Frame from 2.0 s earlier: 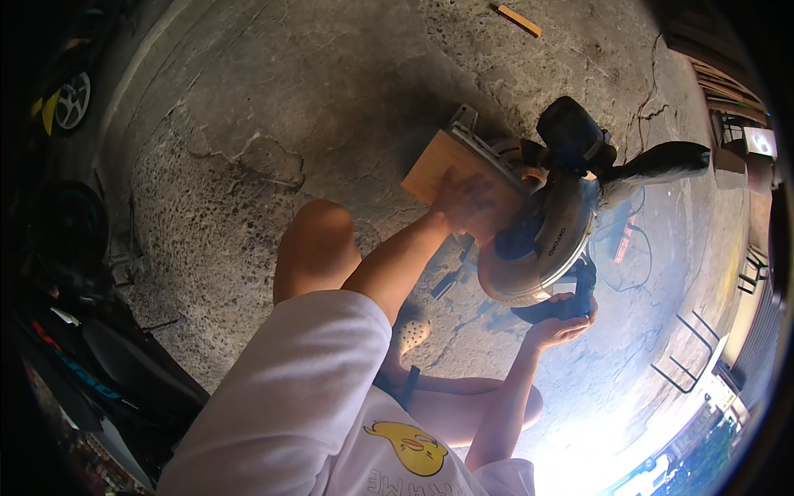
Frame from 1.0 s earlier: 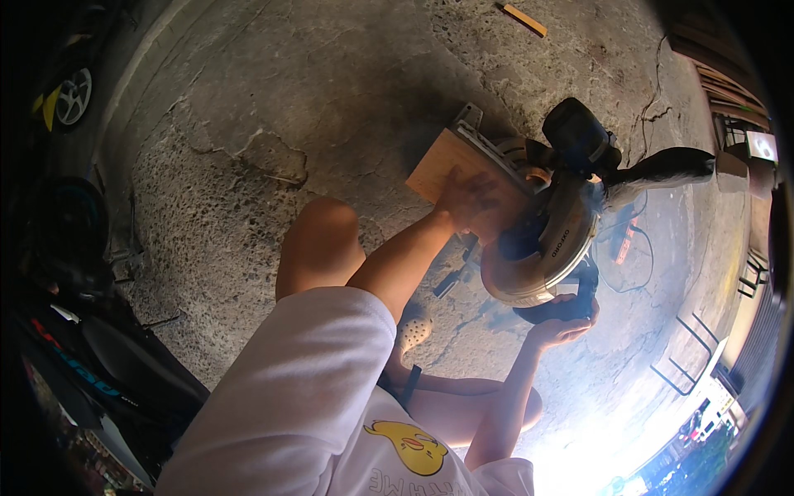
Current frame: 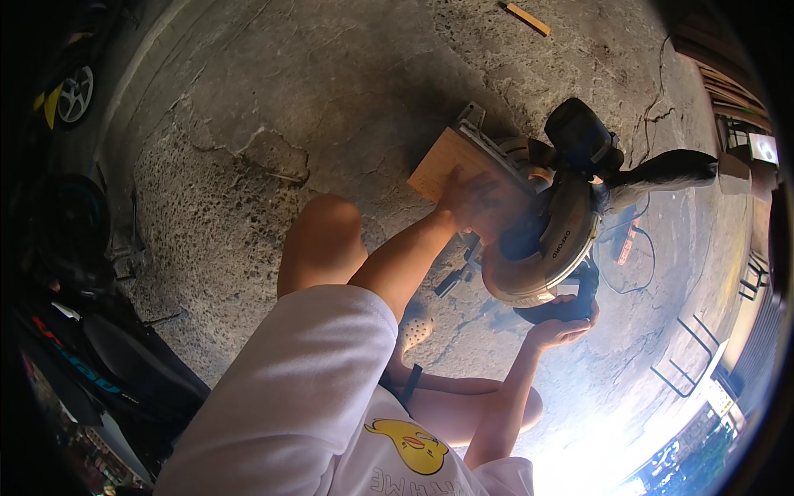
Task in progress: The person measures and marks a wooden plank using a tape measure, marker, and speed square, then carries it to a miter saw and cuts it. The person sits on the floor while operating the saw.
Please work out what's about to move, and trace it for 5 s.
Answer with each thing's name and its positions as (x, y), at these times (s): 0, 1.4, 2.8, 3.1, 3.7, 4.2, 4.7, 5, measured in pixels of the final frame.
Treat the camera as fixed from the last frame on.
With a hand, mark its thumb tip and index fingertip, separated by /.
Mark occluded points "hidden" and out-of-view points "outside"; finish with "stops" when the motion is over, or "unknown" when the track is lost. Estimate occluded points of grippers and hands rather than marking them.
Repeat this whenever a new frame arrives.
right hand: (592, 326)/(588, 297) (587, 327)/(588, 301) (585, 326)/(586, 300) (584, 327)/(586, 300) (584, 327)/(585, 300) (581, 329)/(584, 300) stops

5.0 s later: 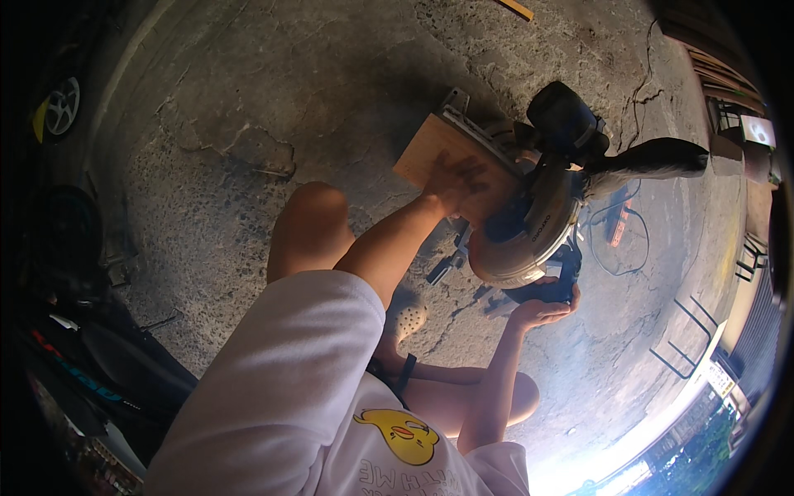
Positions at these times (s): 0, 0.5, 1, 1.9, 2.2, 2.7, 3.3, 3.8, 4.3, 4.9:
wooden plank: (449, 164) (449, 163) (454, 165) (452, 163) (454, 165) (450, 161) (371, 77) (411, 124) (455, 181) (460, 193)
miter saw with blue handle: (536, 211) (533, 211) (541, 216) (599, 172) (606, 178) (607, 171) (631, 226) stops
left hand: (456, 216)/(486, 187) (456, 214)/(485, 187) (456, 214)/(489, 186) (456, 209)/(478, 180) (419, 196)/(415, 192) (409, 154)/(406, 159) (257, 45)/(288, 37) (356, 73)/(383, 63) (414, 104)/(452, 111) (423, 118)/(456, 132)
right hand: (571, 311)/(574, 282) (563, 311)/(569, 284) (572, 305)/(576, 281) (675, 167)/(685, 169) (678, 171)/(688, 173) (677, 176)/(686, 177) (717, 206)/(721, 202) (457, 273)/(453, 212) (436, 294)/(458, 270) (531, 273)/(473, 264)

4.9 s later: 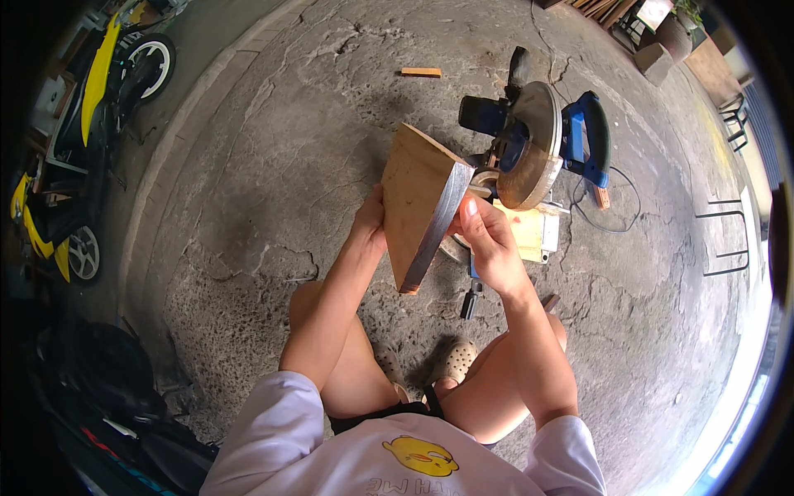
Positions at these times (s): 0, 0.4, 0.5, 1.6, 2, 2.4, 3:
wooden plank: (423, 202) (398, 169) (386, 157) (481, 127) (434, 155) (364, 198) (397, 179)
left hand: (388, 180)/(413, 178) (387, 174)/(429, 176) (382, 176)/(419, 175) (373, 166)/(386, 161) (331, 175)/(306, 133) (331, 172)/(314, 131) (365, 168)/(372, 154)
right hand: (468, 200)/(438, 223) (430, 241)/(424, 182) (414, 257)/(420, 176) (489, 173)/(484, 161) (432, 222)/(440, 185) (411, 237)/(410, 196) (474, 178)/(487, 142)

